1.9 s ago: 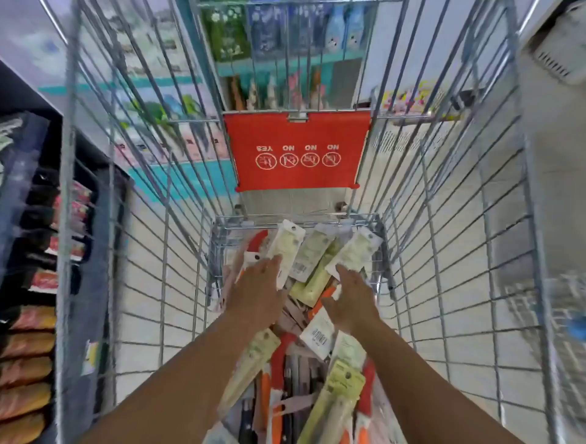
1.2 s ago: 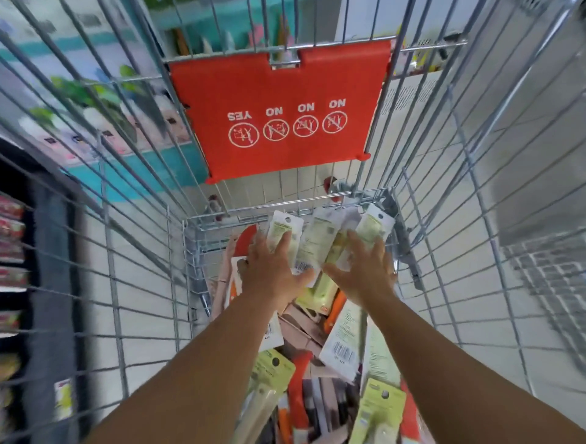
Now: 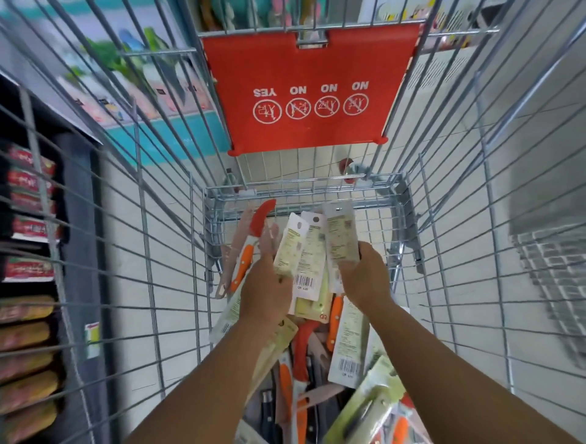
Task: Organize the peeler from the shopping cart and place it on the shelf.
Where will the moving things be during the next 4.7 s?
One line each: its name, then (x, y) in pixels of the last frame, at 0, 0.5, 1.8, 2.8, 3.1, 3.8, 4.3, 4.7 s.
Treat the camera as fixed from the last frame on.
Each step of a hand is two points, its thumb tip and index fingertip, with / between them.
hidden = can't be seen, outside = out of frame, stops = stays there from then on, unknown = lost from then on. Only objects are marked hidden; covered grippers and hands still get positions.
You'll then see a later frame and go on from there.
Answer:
bunch of green carded peelers: (314, 252) (315, 245) (410, 201) (372, 192) stops
yellow-green carded peeler packs: (314, 304) (314, 304) (314, 304) (314, 304) (319, 266) (304, 265) (377, 211) (352, 212)
left hand: (285, 269)/(274, 238) (294, 253)/(293, 254) (356, 203)/(377, 165) (323, 213)/(338, 177) (305, 273)/(280, 230) (285, 261)/(290, 251) (367, 252)/(364, 211) (351, 241)/(341, 213)
right hand: (346, 261)/(347, 247) (332, 261)/(326, 245) (396, 251)/(418, 209) (367, 223)/(376, 199) (311, 276)/(332, 244) (308, 270)/(309, 261) (373, 236)/(384, 227) (388, 237)/(397, 229)

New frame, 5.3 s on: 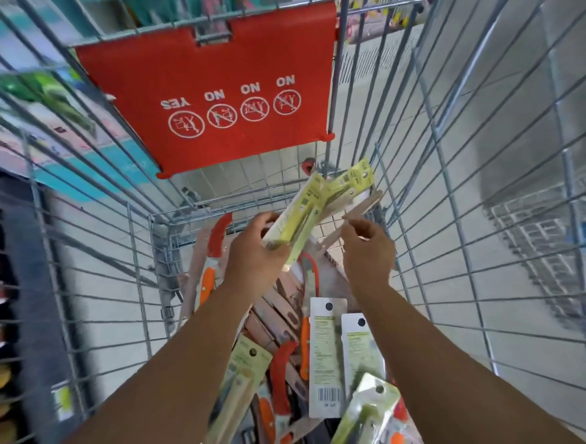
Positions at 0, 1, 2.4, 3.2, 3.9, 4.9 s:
yellow-green carded peeler packs: (298, 218) (328, 206) (344, 237) stops
white-backed peeler pack with barcode: (217, 332) (217, 332) (217, 332) (217, 332) (214, 358) (247, 326)
pink sheathed knife: (352, 220) (361, 240) (260, 270) (287, 275) (279, 290) hidden
orange-handled curved knife with red sheath: (212, 259) (212, 259) (212, 259) (236, 295) (254, 331) (291, 432)
left hand: (287, 245)/(284, 216) (301, 232)/(303, 205) (227, 298)/(213, 271) (228, 309)/(218, 296) (251, 340)/(255, 346) (229, 344)/(210, 326)
right hand: (348, 226)/(346, 220) (374, 221)/(356, 237) (275, 293)/(269, 295) (300, 297)/(295, 302) (282, 314)/(282, 315) (265, 327)/(284, 295)

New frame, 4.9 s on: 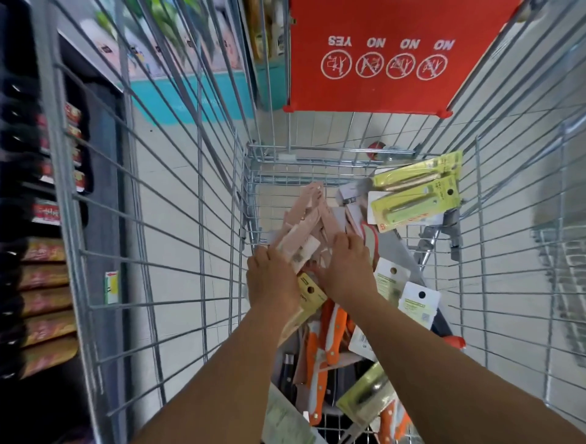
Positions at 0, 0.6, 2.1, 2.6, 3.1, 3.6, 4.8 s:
green carded peeler with cream handle: (305, 302) (305, 302) (368, 296) (417, 241) (427, 177) (412, 179) (415, 181)
white-backed carded peeler: (418, 305) (418, 305) (444, 313) (468, 221) (442, 209) (445, 189) (439, 217)
white-backed peeler pack with barcode: (302, 255) (344, 259) (467, 228) hidden hidden hidden hidden
bunch of pink knives: (302, 224) (308, 219) (292, 234) (292, 234) hidden hidden (285, 224)
left hand: (284, 264)/(270, 246) (313, 244)/(312, 255) (394, 275)/(371, 251) (443, 247)/(430, 209) (385, 180)/(399, 160) (393, 174)/(403, 152) (268, 243)/(268, 237)
right hand: (317, 260)/(338, 239) (347, 240)/(344, 237) (476, 260)/(471, 243) (425, 235)/(418, 234) (418, 230)/(447, 209) (421, 197)/(426, 202) (333, 254)/(340, 246)

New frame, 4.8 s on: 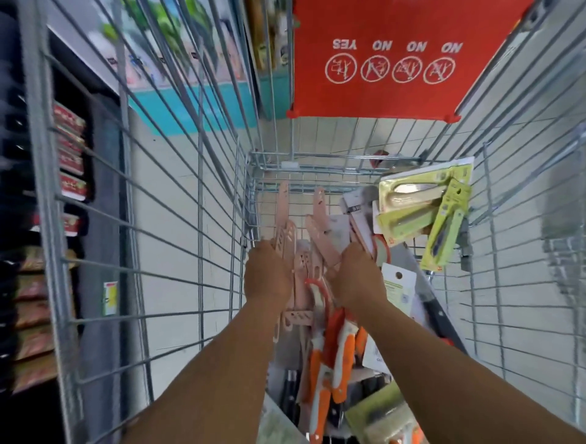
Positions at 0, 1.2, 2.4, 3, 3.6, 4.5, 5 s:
bunch of pink knives: (288, 233) (301, 227) (269, 213) stops
small bunch of pink sheathed knives: hidden hidden (307, 260) (307, 260) (321, 259) (318, 251) (320, 248)
left hand: (270, 253)/(270, 247) (308, 259)/(294, 268) (288, 270)/(280, 239) (309, 318)/(297, 311) (315, 295)/(307, 305) (310, 284)/(314, 290) (323, 279)/(323, 276)
right hand: (339, 264)/(346, 256) (314, 245)/(318, 248) (325, 239)/(313, 218) (348, 312)/(352, 290) (350, 305)/(354, 301) (323, 280)/(335, 288) (318, 278)/(319, 280)

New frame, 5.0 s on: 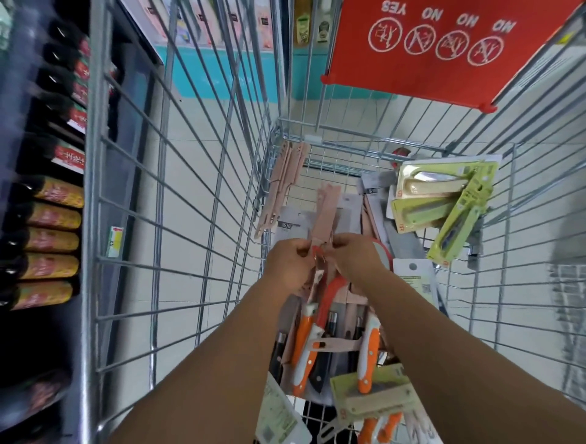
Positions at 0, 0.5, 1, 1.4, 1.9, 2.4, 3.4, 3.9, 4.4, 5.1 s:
long white-backed carded peeler: (417, 284) (417, 284) (417, 284) (417, 284) (417, 284) (409, 286) (336, 296) (328, 295) (406, 219) (440, 177)
yellow-green carded peeler with beige handle: (374, 394) (374, 394) (374, 394) (374, 394) (374, 394) (374, 394) (367, 388) (391, 342) (456, 266) (452, 212)
small bunch of pink sheathed knives: (324, 220) (301, 178) (305, 160) (309, 163) (301, 179) stops
orange and white curved knife: (315, 337) (315, 337) (315, 337) (315, 337) (315, 337) (319, 316) hidden hidden (309, 326) (309, 326)
left hand: (321, 247)/(322, 246) (298, 195)/(302, 213) (293, 172)/(297, 161) (297, 212)/(300, 177) (326, 328)/(302, 272) (333, 338)/(324, 286) (338, 327)/(344, 307) (311, 316)/(322, 300) (373, 231)/(387, 208) (422, 188)/(433, 163)
right hand: (317, 246)/(317, 248) (341, 215)/(337, 210) (304, 189)/(297, 176) (321, 197)/(319, 176) (360, 318)/(373, 266) (400, 345)/(420, 298) (406, 396)/(385, 336) (397, 385)/(417, 335) (446, 260)/(450, 264) (458, 205)/(476, 226)

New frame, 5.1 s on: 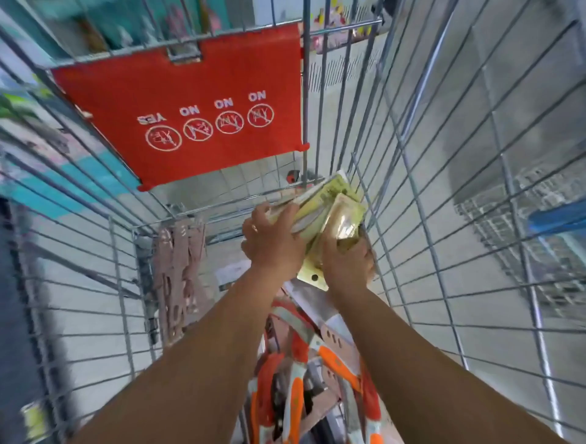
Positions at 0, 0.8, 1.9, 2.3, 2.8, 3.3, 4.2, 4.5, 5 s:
long white-backed carded peeler: (309, 209) (316, 207) (303, 256) stops
yellow-green carded peeler with beige handle: (333, 236) (333, 232) (339, 263) stops
orange-handled curved knife with red sheath: (295, 389) (295, 389) outside outside outside outside outside stops
orange and white curved knife: (266, 403) (266, 403) hidden hidden hidden outside (219, 434) (216, 436) (201, 432)
packaged black-handled chef's knife: (329, 303) (329, 303) (302, 335) (293, 345) (272, 366) (284, 396) (338, 392) (330, 386) (331, 384)
left hand: (295, 231)/(294, 203) (295, 241)/(290, 198) (297, 404)/(289, 361) (279, 401)/(267, 362) (263, 425)/(233, 386) (272, 429)/(245, 387) outside/(246, 408) outside/(269, 400) outside/(255, 410)
right hand: (332, 230)/(361, 235) (333, 224)/(326, 248) (301, 429)/(319, 383) (291, 387)/(306, 365) (286, 426)/(288, 397) outside/(296, 418) outside/(393, 421) outside/(378, 398) outside/(312, 406)

